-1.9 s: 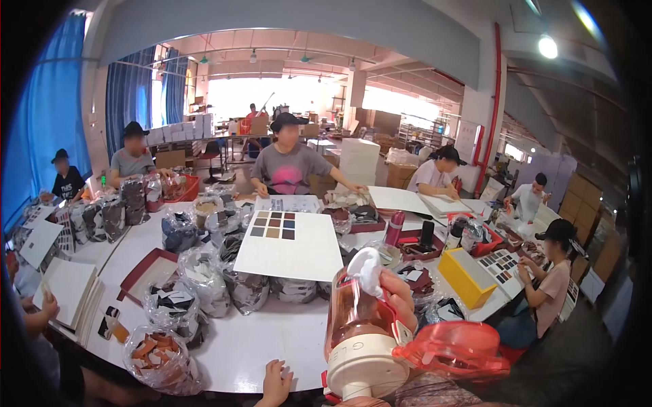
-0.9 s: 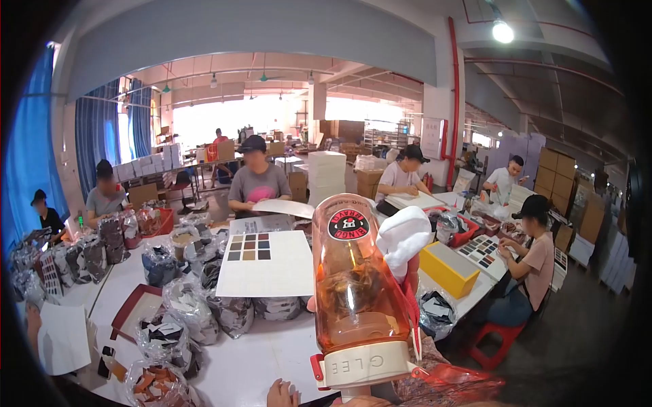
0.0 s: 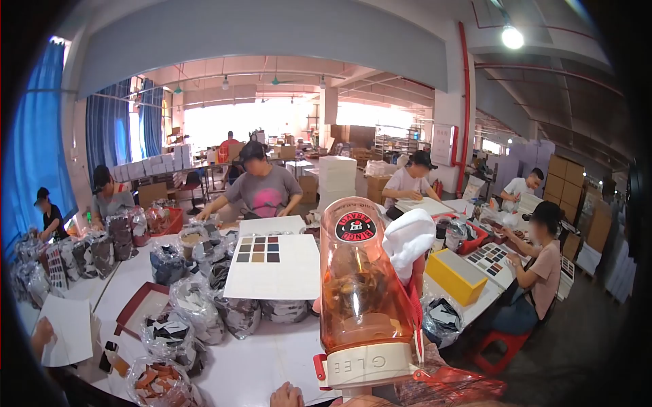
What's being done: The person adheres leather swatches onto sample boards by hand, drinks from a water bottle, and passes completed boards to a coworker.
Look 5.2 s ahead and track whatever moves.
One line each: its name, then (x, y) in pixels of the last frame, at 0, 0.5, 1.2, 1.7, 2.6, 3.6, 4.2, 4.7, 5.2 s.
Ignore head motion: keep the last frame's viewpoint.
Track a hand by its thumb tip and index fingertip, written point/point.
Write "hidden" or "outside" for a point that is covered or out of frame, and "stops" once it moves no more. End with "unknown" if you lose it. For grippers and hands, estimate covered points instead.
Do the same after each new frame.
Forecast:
water bottle with red flip lid: (362, 295) (361, 295) hidden hidden (348, 333) (334, 367) (336, 352) (370, 311) (399, 242)
left hand: (297, 395)/(295, 386) (297, 396)/(296, 388) (297, 397)/(296, 388) (299, 399)/(296, 389) (288, 387)/(283, 378) (321, 371)/(313, 342) (350, 364)/(327, 336) (368, 340)/(353, 307) (340, 374)/(330, 356)

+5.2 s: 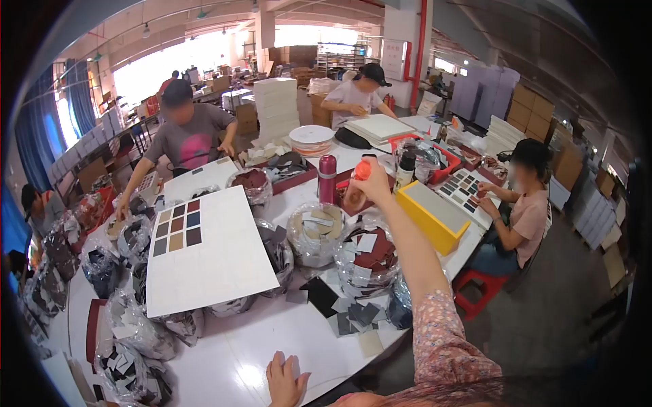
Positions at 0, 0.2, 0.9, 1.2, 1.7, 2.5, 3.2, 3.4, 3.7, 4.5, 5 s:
water bottle with red flip lid: (358, 188) (350, 197) stops
white swatch sample board: (207, 249) (207, 249) (203, 249) (198, 248) (223, 311) (265, 373) stops
navy leather swatch: hidden hidden hidden hidden hidden hidden hidden hidden (412, 252) (294, 340) (293, 341)
left hand: (310, 378)/(293, 360) (310, 375)/(292, 358) (303, 374)/(288, 361) (294, 376)/(282, 366) outside/(185, 396) outside outside outside outside outside outside
right hand: (352, 182)/(364, 159) (343, 193)/(354, 173) (268, 261)/(269, 268) (258, 261)/(254, 257) (309, 285)/(297, 278) (307, 327)/(304, 321) (429, 274)/(432, 274) (436, 267)/(436, 260) (416, 263)/(418, 253) (299, 342)/(306, 339) (298, 343)/(306, 340)

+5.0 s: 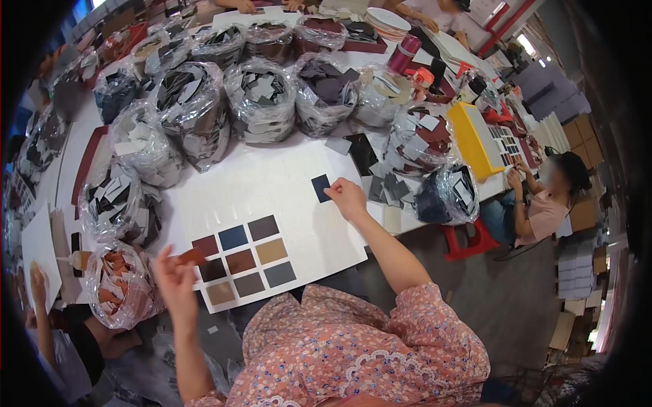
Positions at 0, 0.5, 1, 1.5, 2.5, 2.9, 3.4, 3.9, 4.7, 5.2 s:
orange leather swatch: (189, 258) (271, 234) (283, 199) stops
dark brown leather swatch: hidden hidden hidden hidden hidden hidden (93, 174) (253, 232) (293, 230) (296, 231)
left hand: (189, 265)/(177, 251) (266, 232)/(263, 237) (280, 198)/(276, 206) (281, 199)/(275, 207) (271, 216)/(271, 206) (103, 187)/(102, 182) (93, 183)/(90, 178) (244, 231)/(243, 233) (288, 229)/(282, 235) (290, 231)/(284, 238)
right hand: (326, 192)/(334, 192) (326, 192)/(334, 192) (347, 203)/(352, 197) (363, 216)/(364, 213) (434, 128)/(434, 128) (427, 114)/(427, 106) (308, 193)/(315, 192) (306, 195)/(314, 194) (314, 192)/(322, 186) (368, 206)/(371, 203)

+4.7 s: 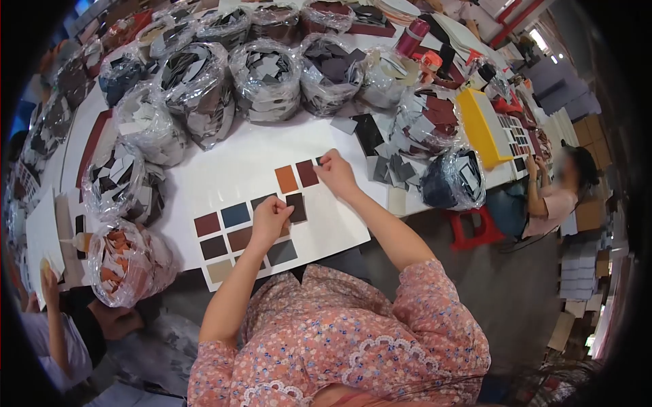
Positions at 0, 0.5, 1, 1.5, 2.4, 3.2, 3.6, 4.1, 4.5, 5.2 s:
beige leather swatch: hidden hidden hidden hidden (378, 89) (338, 197) stops
white leather swatch: hidden hidden hidden hidden hidden (278, 220) (297, 215) (318, 205) (318, 203) (316, 199)
left hand: (290, 207)/(284, 213) (292, 209)/(287, 215) (292, 210)/(285, 215) (291, 211)/(285, 214) (125, 131)/(117, 137) (270, 214)/(269, 217) (290, 210)/(284, 216) (312, 197)/(304, 202) stops
right hand: (318, 170)/(326, 164) (372, 185)/(375, 183) (378, 175)/(379, 173) (402, 65)/(404, 65) (380, 88)/(382, 84) (343, 196)/(350, 196) (341, 197)/(349, 196) (343, 194)/(351, 192) (354, 209)/(356, 205) (330, 222)/(330, 211)

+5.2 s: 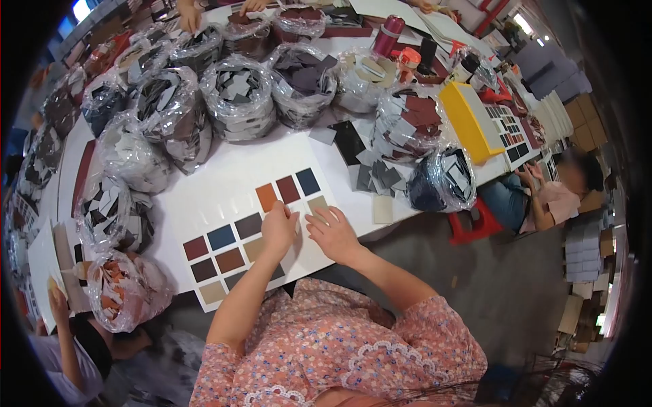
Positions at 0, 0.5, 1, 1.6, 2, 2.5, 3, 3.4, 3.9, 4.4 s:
dark purple leather swatch: hidden hidden hidden (317, 206) (334, 240) stops
gray-brown leather swatch: hidden hidden hidden (149, 91) (237, 216) (271, 270) (278, 265) (289, 262) (292, 259) (289, 255)
left hand: (296, 213)/(287, 216) (299, 235)/(295, 233) (161, 143)/(160, 143) (151, 101)/(149, 101) (233, 222)/(226, 203) (261, 260)/(260, 258) (275, 261)/(271, 264) (288, 256)/(282, 262) (289, 254)/(283, 261) (288, 254)/(276, 252)
right hand: (313, 238)/(312, 227) (307, 99)/(308, 95) (308, 66)/(314, 63) (336, 203)/(336, 196) (340, 239)/(343, 233) (336, 242)/(345, 240) (335, 241)/(344, 240) (332, 245)/(340, 243) (312, 274)/(305, 262) (343, 218)/(343, 214)

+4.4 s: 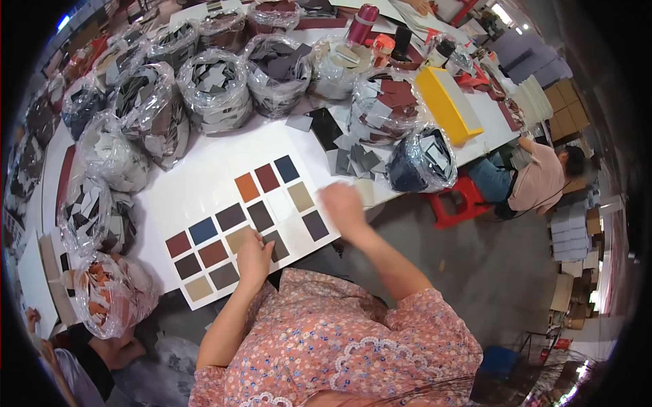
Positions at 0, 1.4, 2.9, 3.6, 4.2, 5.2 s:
white swatch sample board: (240, 214) (240, 214) (240, 214) (240, 214) (239, 211) (488, 117)
navy leather swatch: (286, 169) (286, 169) (286, 169) (286, 169) (286, 169) (518, 164)
orange leather swatch: (247, 187) (247, 187) (247, 187) (247, 187) (247, 187) (512, 133)
maroon leather swatch: (267, 178) (267, 178) (267, 178) (267, 178) (267, 178) (515, 149)
dark brown leather swatch: (260, 216) (260, 216) (260, 216) (260, 216) (260, 216) (495, 136)
beige leather swatch: (301, 196) (301, 196) (301, 196) (301, 196) (301, 196) (503, 170)
white leather swatch: (280, 207) (280, 207) (280, 207) (280, 207) (280, 207) (500, 153)
dark purple leather swatch: (315, 226) (315, 226) (315, 226) (315, 226) (315, 226) (486, 176)
gray-brown leather swatch: (275, 245) (275, 245) (275, 245) (275, 245) (275, 245) (477, 140)
slate gray leather swatch: hidden (295, 237) (296, 235) (296, 235) (296, 235) (480, 158)
left hand: (271, 243)/(259, 241) (278, 266)/(290, 251) (282, 257)/(287, 233) (282, 260)/(287, 234) (290, 262)/(299, 239) (251, 247)/(239, 227)
right hand: (324, 202)/(324, 198) (296, 237)/(305, 231) (310, 265)/(302, 243) (310, 268)/(306, 245) (325, 209)/(329, 209) (492, 185)/(489, 178)

